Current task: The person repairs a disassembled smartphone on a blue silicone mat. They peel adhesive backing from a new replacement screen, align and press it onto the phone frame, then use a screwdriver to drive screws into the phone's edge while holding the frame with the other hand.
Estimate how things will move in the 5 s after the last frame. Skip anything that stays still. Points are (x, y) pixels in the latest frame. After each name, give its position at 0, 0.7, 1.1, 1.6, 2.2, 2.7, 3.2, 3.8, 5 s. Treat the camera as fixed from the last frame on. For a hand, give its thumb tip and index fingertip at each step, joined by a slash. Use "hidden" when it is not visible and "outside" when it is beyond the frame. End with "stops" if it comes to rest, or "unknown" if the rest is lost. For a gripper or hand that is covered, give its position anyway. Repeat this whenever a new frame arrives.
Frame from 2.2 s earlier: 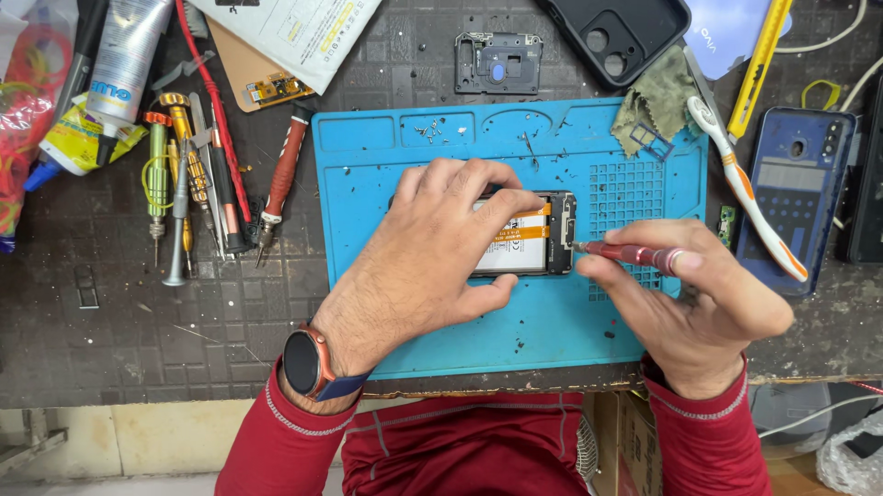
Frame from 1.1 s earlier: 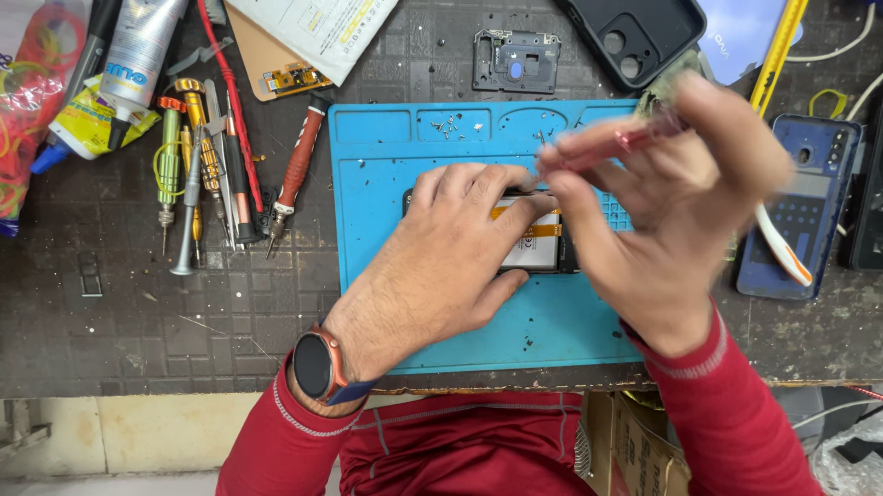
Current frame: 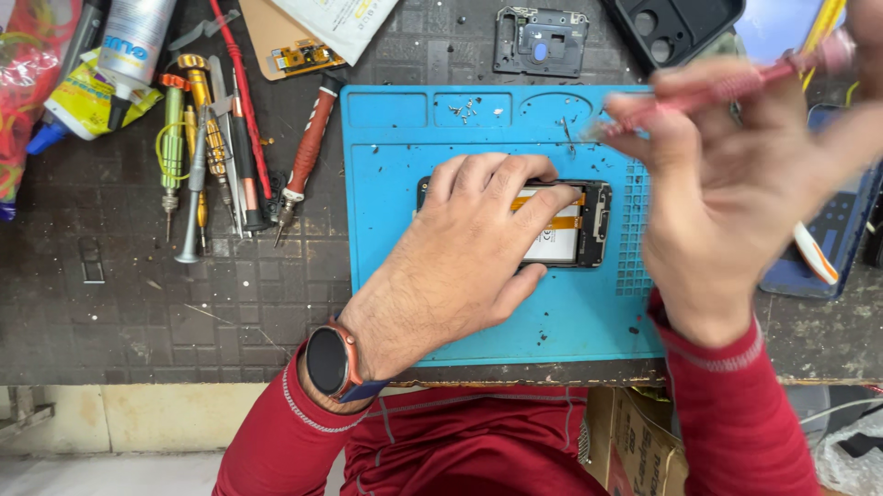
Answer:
pink metal precision screwdriver: (717, 91) (678, 252) (679, 250) (680, 254) (681, 256) (684, 262) (662, 273) (631, 289) (650, 283)
left hand: (536, 274)/(563, 188) (532, 272)/(563, 188) (533, 271)/(565, 190) (529, 281)/(576, 265) (528, 280)/(568, 272) (528, 281)/(570, 270) (527, 279)/(575, 247) stops
right hand: (653, 114)/(793, 56) (646, 254)/(749, 219) (651, 251)/(751, 215) (648, 253)/(748, 224) (648, 256)/(750, 229) (645, 259)/(753, 244) (622, 301)/(657, 303) (609, 298)/(681, 295) (626, 282)/(723, 288)

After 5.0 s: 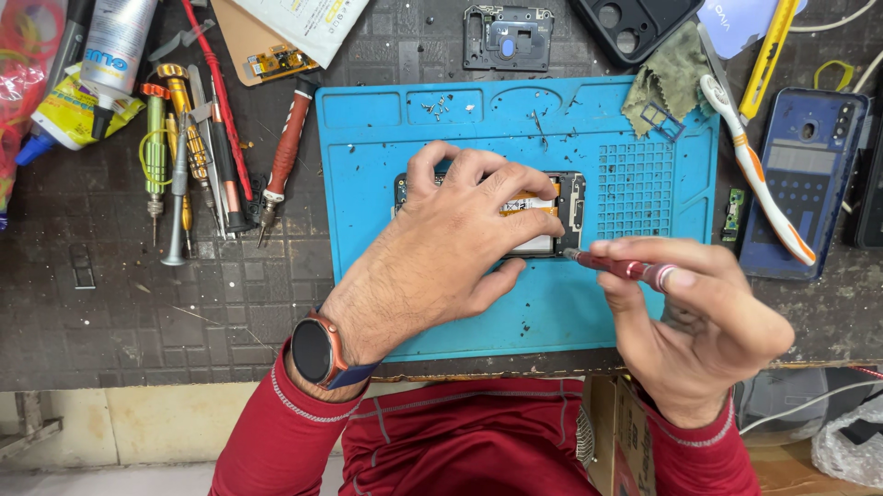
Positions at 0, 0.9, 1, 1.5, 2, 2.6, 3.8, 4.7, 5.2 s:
pink metal precision screwdriver: (624, 269) (625, 266) (620, 259) (620, 274) (625, 273) (623, 265) (627, 259) (726, 183) (552, 67)
right hand: (602, 269)/(691, 269) (586, 266)/(687, 269) (592, 271)/(680, 266) (582, 266)/(674, 274) (583, 259)/(683, 273) (589, 268)/(690, 274) (593, 261)/(697, 253) (659, 193)/(793, 157) (537, 77)/(593, 43)

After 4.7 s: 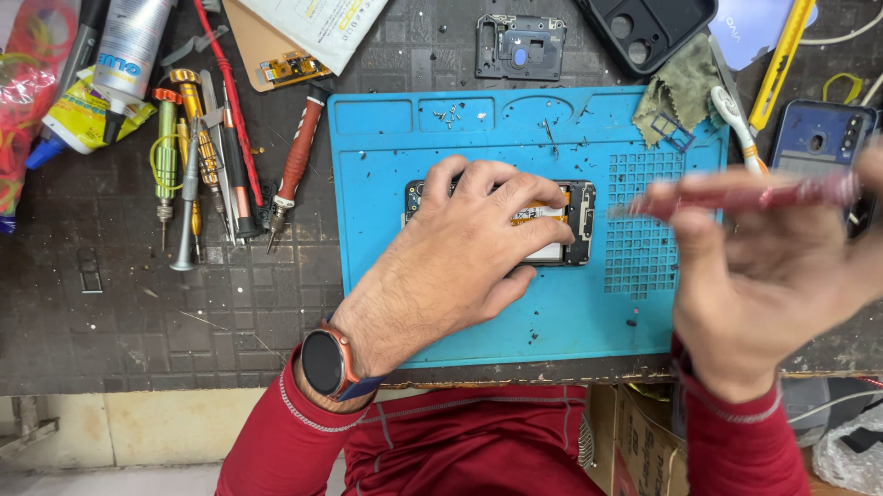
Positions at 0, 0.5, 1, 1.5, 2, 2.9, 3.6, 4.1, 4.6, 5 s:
pink metal precision screwdriver: (738, 197) (564, 78) (605, 78) (674, 174) (670, 176) (676, 180) (650, 178) (628, 176) (635, 173) (630, 183)
right hand: (670, 205)/(807, 172) (548, 86)/(606, 55) (584, 85)/(647, 64) (679, 158)/(737, 142) (667, 159)/(725, 143) (665, 166)/(739, 153) (627, 199)/(629, 172) (617, 188)/(697, 169) (634, 177)/(700, 146) (614, 189)/(679, 165)

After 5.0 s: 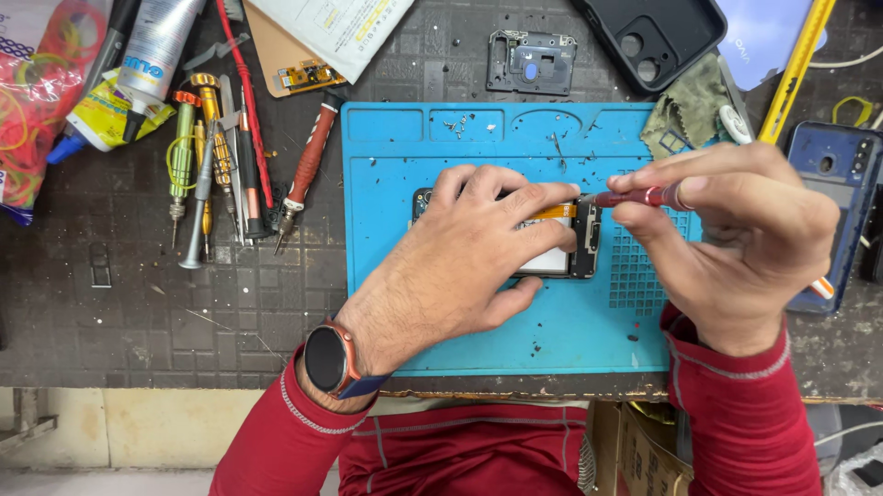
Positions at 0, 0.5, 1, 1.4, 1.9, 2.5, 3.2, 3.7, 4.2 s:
right hand: (621, 203)/(687, 181) (634, 204)/(688, 184) (613, 209)/(695, 178) (603, 218)/(683, 183) (607, 207)/(685, 173) (601, 213)/(701, 171) (605, 211)/(702, 177) (609, 208)/(707, 170) (612, 209)/(699, 176)

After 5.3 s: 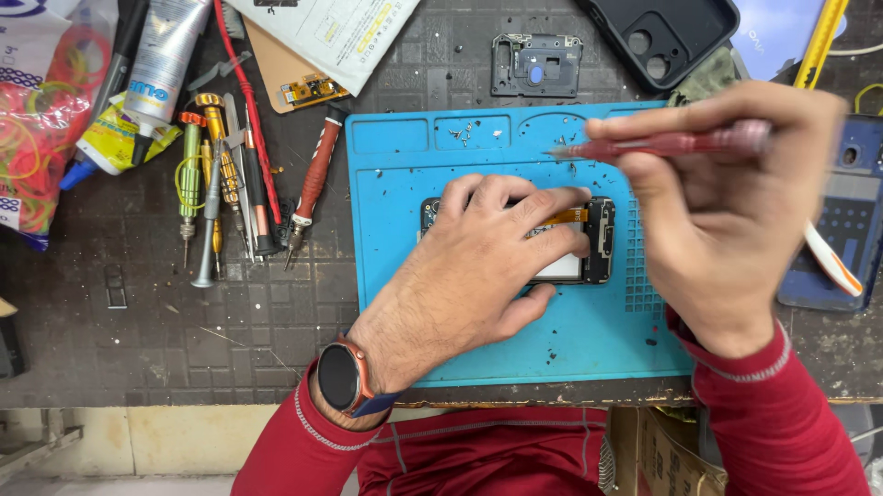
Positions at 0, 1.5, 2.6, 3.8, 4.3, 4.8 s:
pink metal precision screwdriver: (665, 143) (679, 137) (673, 149) (735, 167) (725, 164) (707, 204)
left hand: (546, 297)/(576, 250) (556, 218)/(547, 158) (543, 209)/(535, 203) (535, 206)/(527, 197) unknown
right hand: (638, 143)/(708, 113) (664, 137)/(730, 119) (658, 139)/(720, 124) (730, 163)/(802, 126) (716, 169)/(788, 130) (664, 193)/(765, 175)

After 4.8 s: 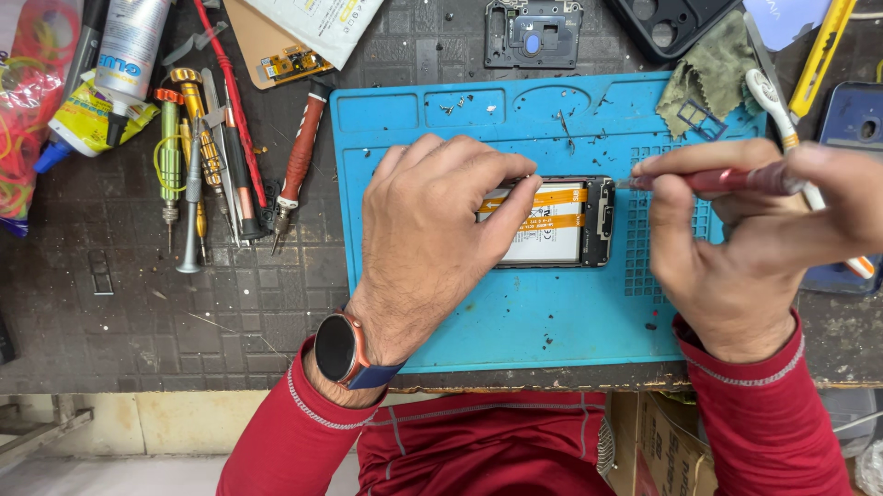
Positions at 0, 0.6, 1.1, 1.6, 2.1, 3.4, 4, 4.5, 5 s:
pink metal precision screwdriver: (711, 180) (682, 171) (687, 167) (678, 173) (680, 168) (670, 172) (681, 168) (686, 158) (678, 171)
left hand: (530, 186)/(522, 174) (509, 164)/(509, 144) (484, 147)/(480, 128) (429, 95)/(433, 102) (484, 139)/(482, 121) (536, 188)/(540, 171) (545, 196)/(543, 183) stops
right hand: (667, 170)/(773, 149) (669, 172)/(772, 157) (679, 174)/(776, 158) (670, 182)/(765, 160) (659, 182)/(770, 151) (648, 191)/(751, 158) (643, 191)/(766, 160) (656, 186)/(764, 149) (649, 183)/(762, 154)

